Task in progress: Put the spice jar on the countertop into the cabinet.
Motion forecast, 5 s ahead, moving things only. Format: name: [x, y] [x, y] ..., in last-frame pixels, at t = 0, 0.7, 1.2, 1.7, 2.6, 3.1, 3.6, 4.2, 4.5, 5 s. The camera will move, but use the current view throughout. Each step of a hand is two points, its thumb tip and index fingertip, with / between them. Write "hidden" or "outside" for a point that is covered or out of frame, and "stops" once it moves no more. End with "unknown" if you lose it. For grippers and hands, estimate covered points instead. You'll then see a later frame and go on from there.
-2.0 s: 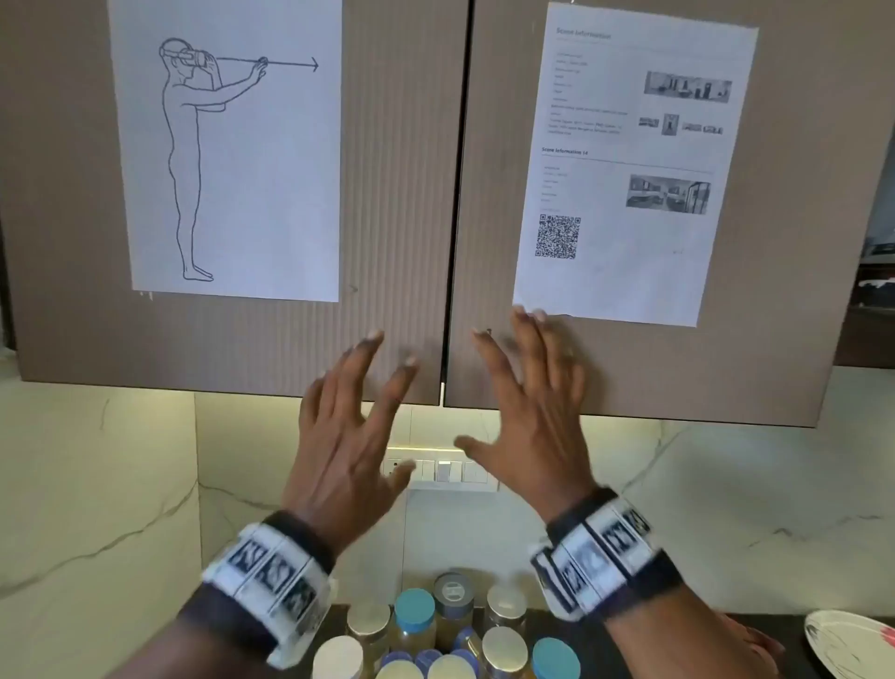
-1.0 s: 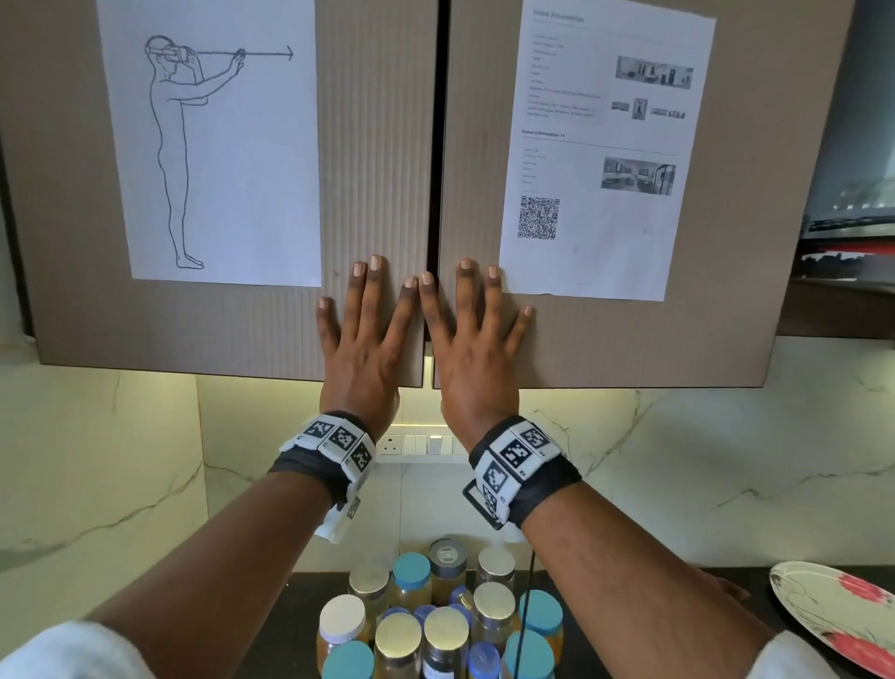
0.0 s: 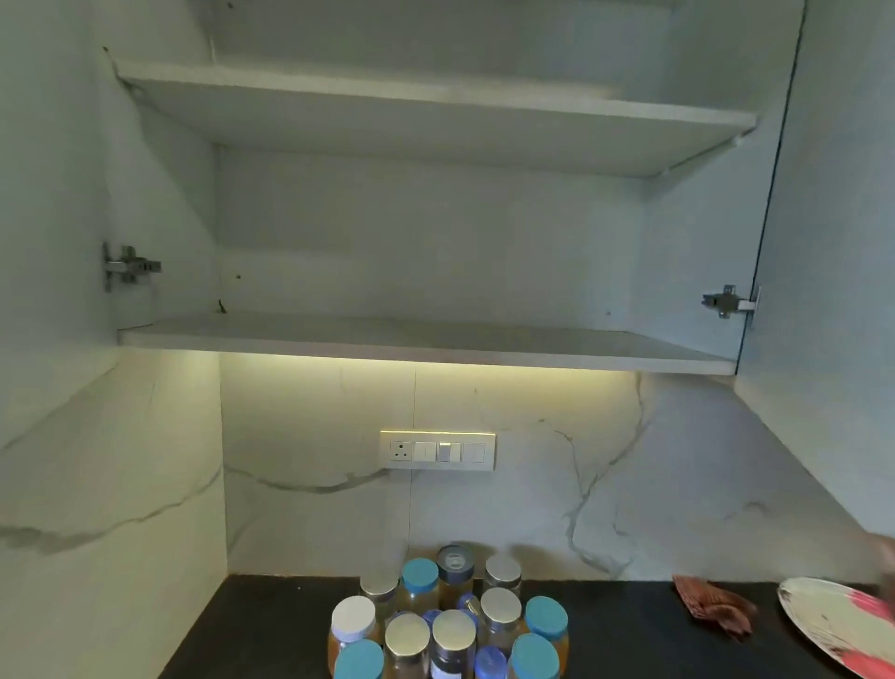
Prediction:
brown cabinet door with a figure drawing: [100, 214] outside stops
brown cabinet door with a printed QR sheet: [732, 222] [823, 228] [823, 228] [823, 228] hidden hidden hidden hidden hidden hidden
blue-lidded labelled jar of brown spice: [534, 661] [534, 661] [534, 661] [534, 661] [534, 678] [535, 667] [493, 539] [381, 288] [348, 242] [287, 258]
blue-lidded jar of yellow spice with a spoon: [359, 664] [359, 664] [359, 664] [359, 664] [370, 676] [366, 675] [356, 640] [252, 379] [229, 307] [220, 300]

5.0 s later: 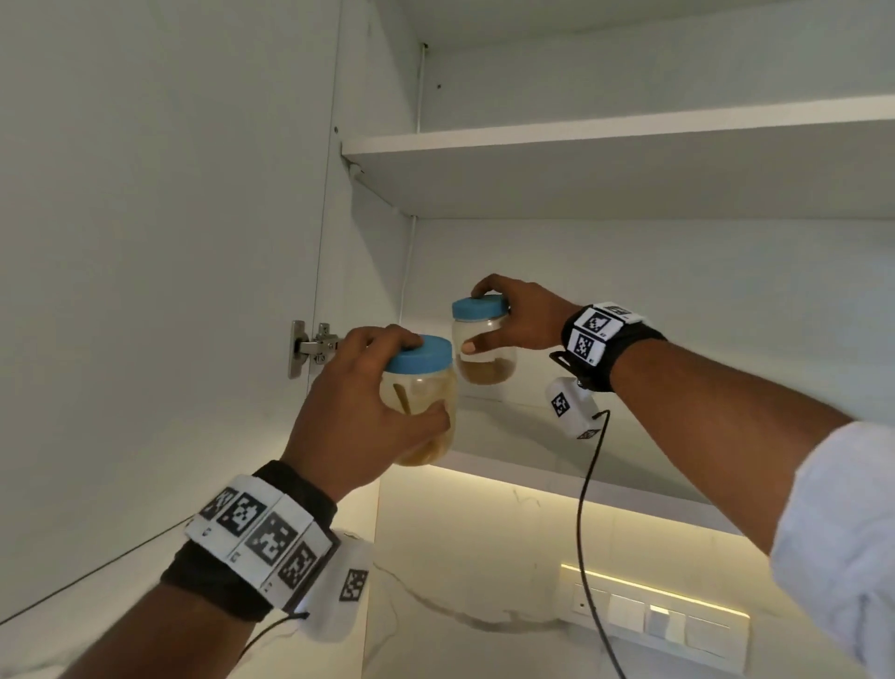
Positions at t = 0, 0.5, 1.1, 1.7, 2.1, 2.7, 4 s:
blue-lidded labelled jar of brown spice: [484, 340] [432, 329] hidden hidden [415, 364] stops
blue-lidded jar of yellow spice with a spoon: [417, 400] [412, 394] [416, 394] [435, 391] [477, 325] [460, 369] [463, 370]
left hand: [448, 418]/[419, 347] [442, 411]/[421, 340] [446, 403]/[428, 340] [466, 393]/[430, 327] [456, 446]/[437, 429] [450, 443]/[435, 438] [450, 452]/[432, 446]
right hand: [466, 347]/[476, 301] [427, 355]/[430, 324] [442, 318]/[450, 319] [417, 370]/[427, 336] [455, 302]/[482, 283] [446, 355]/[467, 339] [526, 343]/[553, 352]

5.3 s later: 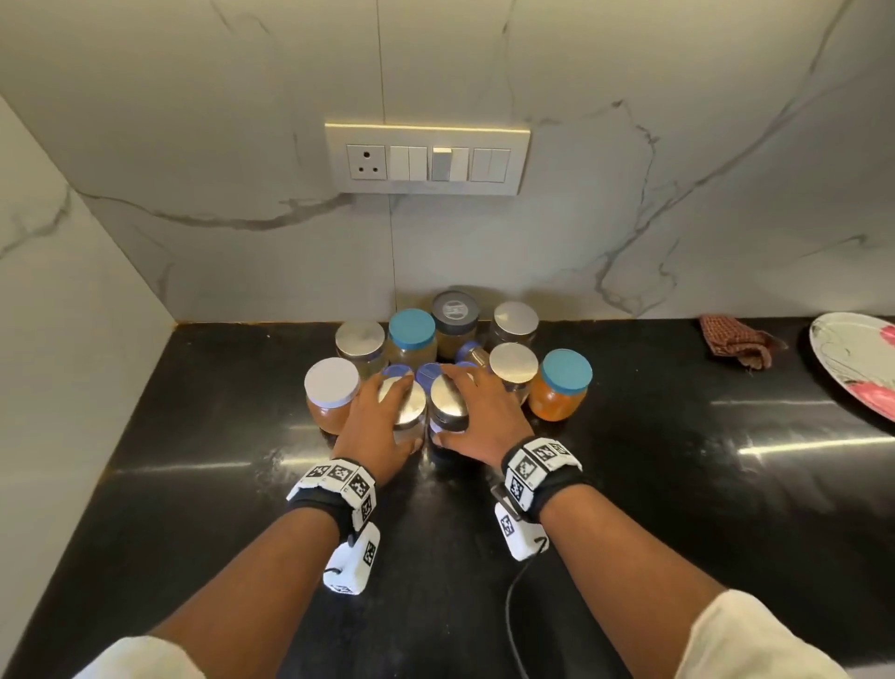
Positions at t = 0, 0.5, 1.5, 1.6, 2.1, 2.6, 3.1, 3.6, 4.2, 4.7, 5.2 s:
steel-lidded jar labelled black pepper: [449, 407] [455, 377] hidden hidden outside outside hidden hidden hidden hidden hidden
steel-lidded jar of beige powder: [404, 410] [397, 361] hidden hidden hidden hidden hidden hidden outside outside outside
left hand: [423, 434]/[406, 376] [426, 391]/[373, 292] unknown
right hand: [433, 436]/[444, 364] [429, 403]/[466, 325] unknown

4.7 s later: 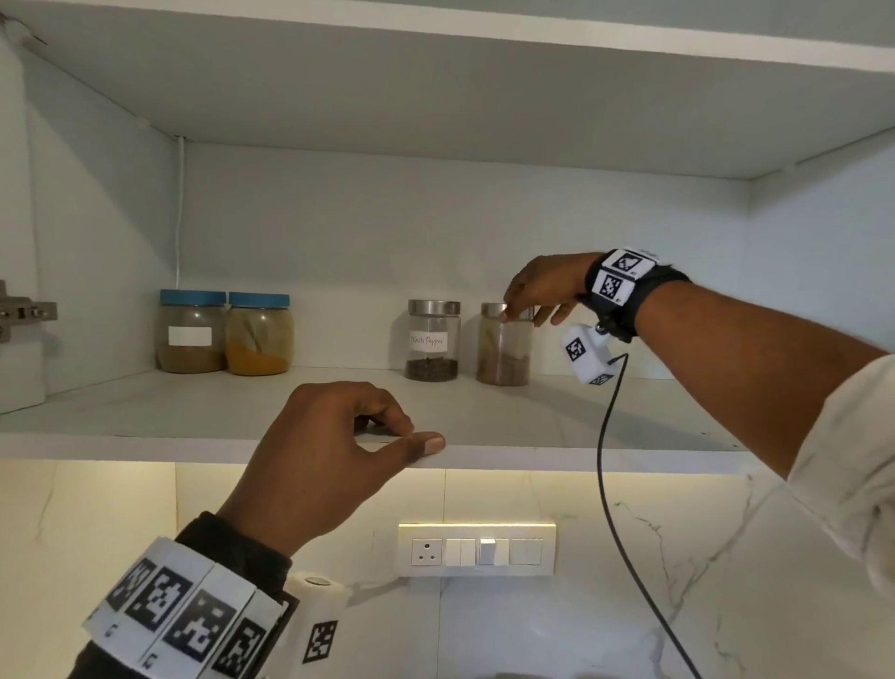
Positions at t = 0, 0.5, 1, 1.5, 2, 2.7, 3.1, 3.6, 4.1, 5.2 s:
white-lidded jar of orange spice: hidden hidden hidden hidden hidden outside outside outside outside [509, 507]
left hand: [438, 444]/[417, 433] [438, 438]/[415, 432] [439, 436]/[415, 434] [439, 434]/[416, 431] [441, 436]/[415, 433] [511, 536]/[510, 504] outside outside outside [506, 501]/[421, 390]
right hand: [497, 317]/[511, 313] [487, 316]/[506, 305] [426, 291]/[461, 281] [419, 311]/[441, 300] [446, 303]/[459, 297] [609, 507]/[610, 480] outside outside outside [696, 505]/[708, 390]

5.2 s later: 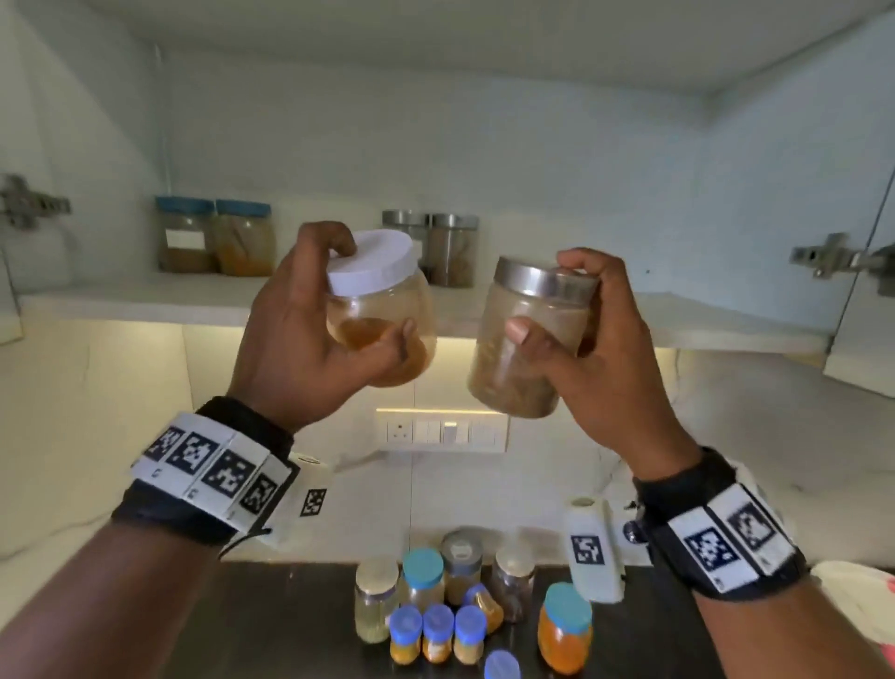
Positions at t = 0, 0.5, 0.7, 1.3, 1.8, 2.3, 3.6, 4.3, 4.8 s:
steel-lidded labelled jar of brown spice: [530, 337] [510, 202] [512, 242] [494, 254] stops
white-lidded jar of orange spice: [380, 308] [373, 251] [370, 249] [365, 248] [366, 249] [366, 250] [248, 177] [150, 235] [139, 235]
left hand: [405, 330]/[350, 256] [410, 257]/[370, 195] [411, 256]/[368, 195] [407, 256]/[369, 196] [407, 257]/[369, 196] [408, 256]/[367, 196] [237, 286]/[241, 296] [211, 291]/[233, 287] [150, 292]/[167, 294]
right hand: [525, 327]/[566, 262] [492, 190]/[534, 168] [485, 236]/[533, 225] [471, 236]/[517, 217] [474, 232]/[506, 235] [466, 212]/[502, 183] [220, 154]/[267, 134] [130, 219]/[150, 195] [151, 234]/[154, 204]

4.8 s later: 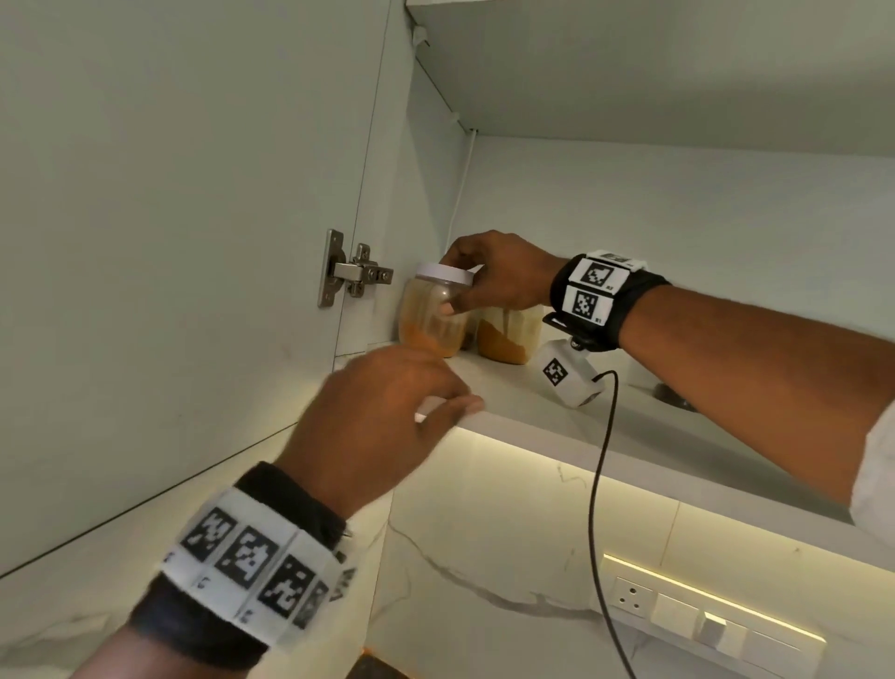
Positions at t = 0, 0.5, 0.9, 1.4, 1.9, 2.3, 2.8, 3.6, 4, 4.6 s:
steel-lidded jar of greenish spice: outside outside outside outside outside outside outside outside outside [600, 379]
left hand: [483, 400]/[478, 394] [447, 391]/[433, 384] [446, 393]/[430, 387] [616, 459]/[580, 437] outside outside outside outside outside [679, 395]/[598, 275]
right hand: [443, 310]/[447, 279] [425, 304]/[439, 270] [464, 285]/[469, 251] [797, 517]/[790, 466] outside outside outside outside outside [893, 279]/outside

